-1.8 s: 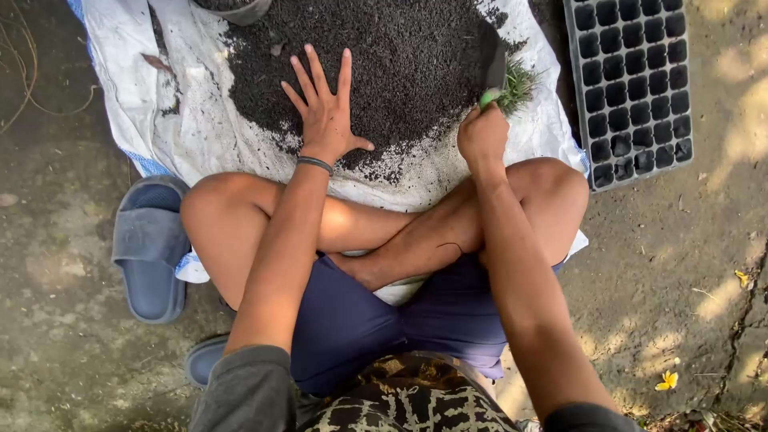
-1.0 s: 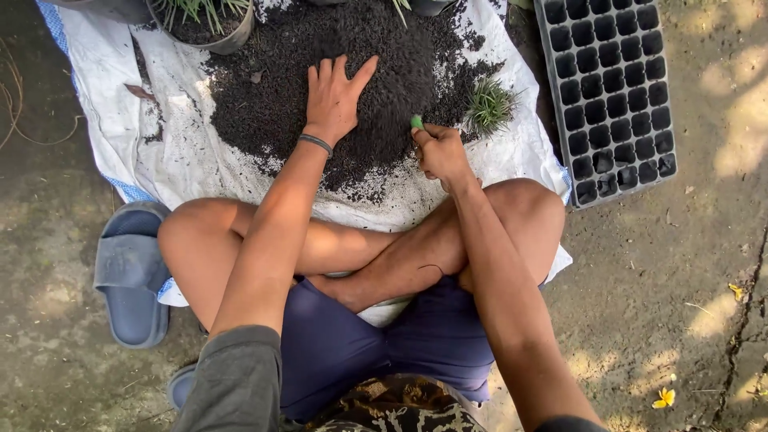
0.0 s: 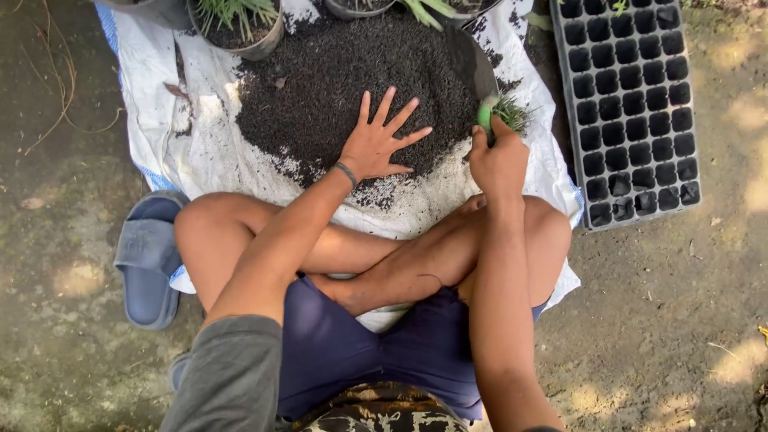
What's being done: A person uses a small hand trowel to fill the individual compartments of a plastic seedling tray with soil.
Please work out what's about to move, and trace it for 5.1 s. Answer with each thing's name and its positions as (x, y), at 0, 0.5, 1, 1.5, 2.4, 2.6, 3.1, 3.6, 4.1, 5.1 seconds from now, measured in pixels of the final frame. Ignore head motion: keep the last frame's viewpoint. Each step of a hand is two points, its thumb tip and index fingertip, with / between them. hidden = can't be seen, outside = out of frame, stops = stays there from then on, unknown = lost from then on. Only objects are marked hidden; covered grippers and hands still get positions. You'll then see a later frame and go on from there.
hand trowel with green handle: (482, 91) (467, 83) (444, 48) (420, 95) (464, 94) (469, 93) (475, 96) (478, 96) (478, 92) (477, 90)
left hand: (409, 166)/(430, 125) (398, 129)/(412, 95) (374, 155)/(321, 86) (374, 164)/(323, 82) (364, 164)/(374, 124) (337, 153)/(356, 113) (370, 155)/(397, 133) (430, 141)/(449, 118) (452, 175)/(450, 128) (446, 181)/(460, 156)
right hand: (476, 130)/(486, 116) (474, 123)/(473, 121) (451, 72)/(450, 67) (431, 132)/(438, 124) (478, 133)/(478, 129) (483, 131)/(484, 125) (487, 132)/(489, 123) (488, 135)/(495, 123) (488, 132)/(497, 121) (487, 128)/(488, 122)

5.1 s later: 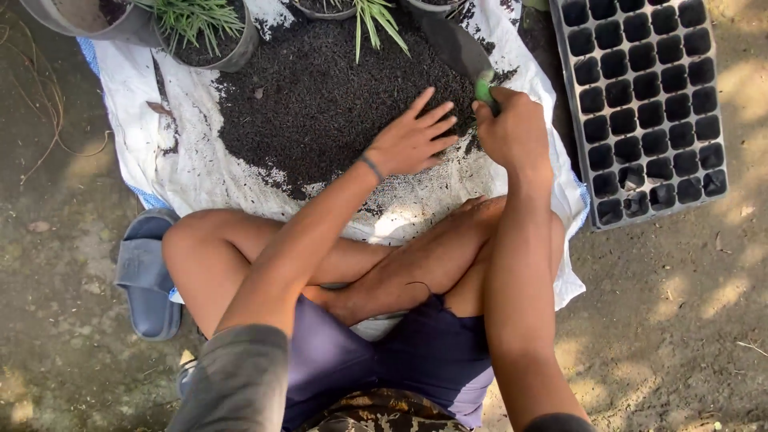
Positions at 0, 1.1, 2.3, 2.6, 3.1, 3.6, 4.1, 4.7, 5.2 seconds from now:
hand trowel with green handle: (472, 62) (429, 36) (436, 71) (433, 69) (438, 84) (425, 84) (428, 87) (451, 74) (505, 68)
left hand: (443, 164)/(458, 137) (343, 17)/(332, 34) (309, 131)/(326, 83) (363, 196)/(376, 146) (310, 161)/(328, 143) (293, 111)/(246, 84) (266, 103)/(222, 84) (341, 124)/(290, 82) (446, 140)/(439, 66)
right hand: (482, 106)/(486, 98) (448, 67)/(443, 63) (468, 120)/(461, 93) (462, 117)/(460, 90) (470, 133)/(465, 108) (450, 125)/(447, 105) (455, 130)/(450, 116) (476, 116)/(472, 102) (525, 119)/(533, 106)

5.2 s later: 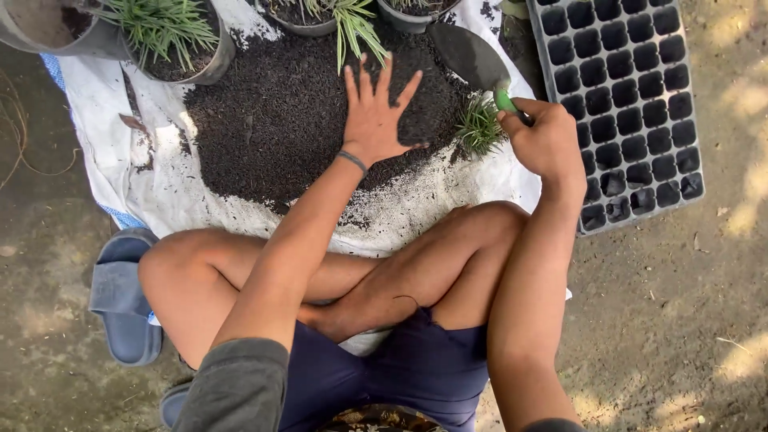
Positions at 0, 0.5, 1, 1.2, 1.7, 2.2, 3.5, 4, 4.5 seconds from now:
hand trowel with green handle: (485, 70) (481, 72) (488, 68) (475, 64) (429, 70) (432, 81) (560, 61) (638, 81) (695, 109)
black plastic seedling tray: (619, 106) (619, 106) (619, 106) (619, 106) (619, 106) (619, 106) (619, 106) (619, 106) (670, 94)
small green grassy plant clump: (479, 126) (479, 126) (479, 126) (479, 126) (479, 126) (479, 126) (488, 58) (484, 51) (484, 51)
left hand: (431, 143)/(420, 69) (392, 182)/(403, 141) (391, 121)/(407, 86) (366, 137)/(367, 87) (330, 131)/(339, 101) (328, 149)/(344, 99) (471, 85)/(480, 58) (563, 83)/(537, 69) (588, 75)/(573, 70)
right hand: (508, 119)/(515, 106) (504, 120)/(501, 106) (510, 117)/(514, 103) (498, 112)/(500, 98) (448, 114)/(444, 114) (426, 123)/(434, 118) (557, 107)/(558, 96) (600, 116)/(610, 120) (635, 129)/(638, 145)

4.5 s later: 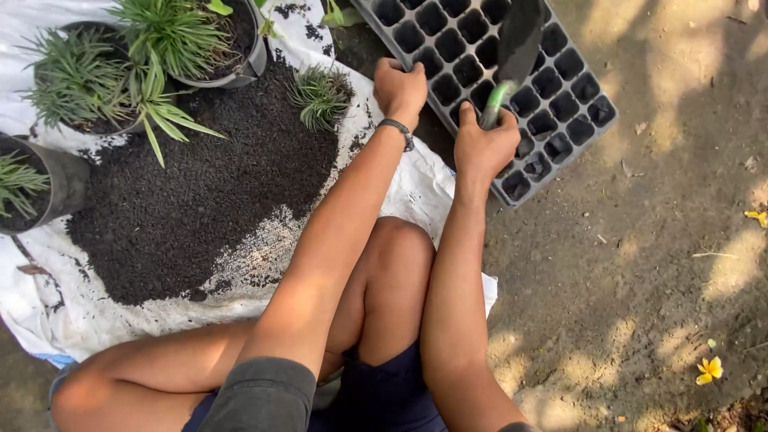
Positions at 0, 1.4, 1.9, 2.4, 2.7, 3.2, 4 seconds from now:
hand trowel with green handle: (511, 66) hidden (151, 242) (220, 143) (230, 138) (239, 101) (259, 122)
black plastic seedling tray: (486, 60) (213, 250) (241, 254) (236, 234) (238, 247) (229, 236) (234, 229)
left hand: (416, 68)/(404, 68) (231, 299)/(213, 291) (250, 290)/(267, 302) (275, 254)/(253, 238) (282, 270)/(262, 255) (282, 255)/(258, 245) (289, 261)/(264, 236)
right hand: (469, 105)/(484, 116) (197, 312)/(231, 292) (113, 255)/(151, 231) (234, 179)/(264, 151) (272, 163)/(271, 147) (281, 123)/(282, 112) (284, 132)/(289, 122)

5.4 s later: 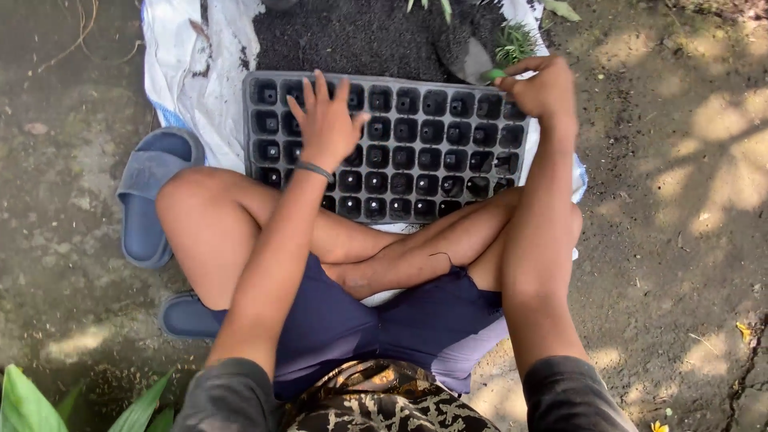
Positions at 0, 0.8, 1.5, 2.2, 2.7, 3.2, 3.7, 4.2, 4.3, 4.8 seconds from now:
hand trowel with green handle: (480, 67) (354, 83) (312, 85) (463, 78) (451, 73) (401, 68) (333, 99) stops
black plastic seedling tray: (384, 150) (408, 149) (404, 150) (407, 159) stops
left hand: (364, 114)/(344, 79) (286, 100)/(278, 92) (277, 106)/(284, 87) (341, 94)/(331, 64) (428, 77)/(416, 45) (379, 79)/(357, 42) (327, 113)/(301, 90) (316, 108)/(302, 101) (318, 107)/(302, 87) (320, 123)/(308, 114)
right hand: (501, 83)/(505, 74) (380, 86)/(381, 70) (348, 70)/(353, 62) (483, 93)/(486, 81) (467, 87)/(474, 78) (424, 83)/(431, 70) (363, 103)/(358, 89) (364, 97)/(366, 95) (364, 97)/(366, 93) (379, 98)/(371, 94)

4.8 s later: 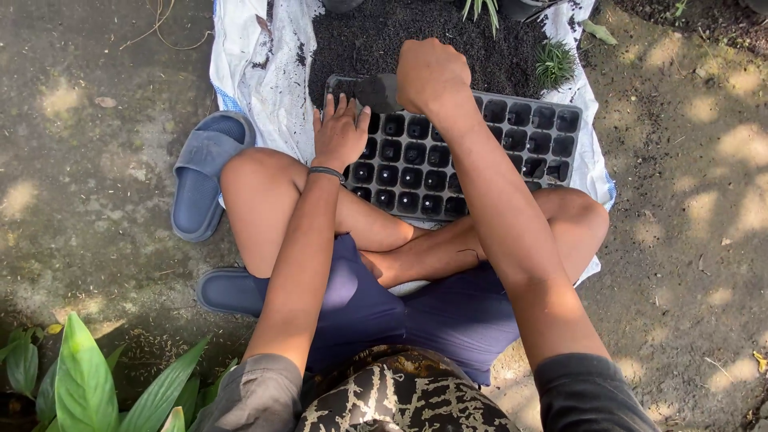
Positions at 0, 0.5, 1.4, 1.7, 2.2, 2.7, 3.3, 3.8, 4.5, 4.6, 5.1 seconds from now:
hand trowel with green handle: (386, 92) (446, 110) (469, 96) (472, 91) (470, 93) (471, 95) (467, 86) (456, 84) (406, 101) (395, 98) (391, 92)
left hand: (366, 112)/(353, 104) (381, 111)/(350, 89) (381, 105)/(349, 89) (387, 111)/(351, 90) (386, 111)/(356, 92) (387, 116)/(357, 96) (451, 84)/(441, 56) (435, 96)/(427, 52) (370, 140)/(379, 98) (368, 138)/(373, 97) (358, 129)/(367, 96)
right hand: (432, 90)/(424, 85) (472, 130)/(471, 123) (490, 124)/(496, 116) (490, 121)/(497, 112) (484, 121)/(489, 114) (483, 126)/(490, 120) (481, 107)/(483, 100) (478, 103)/(482, 98) (437, 101)/(439, 98) (425, 87)/(426, 84) (412, 66)/(409, 58)

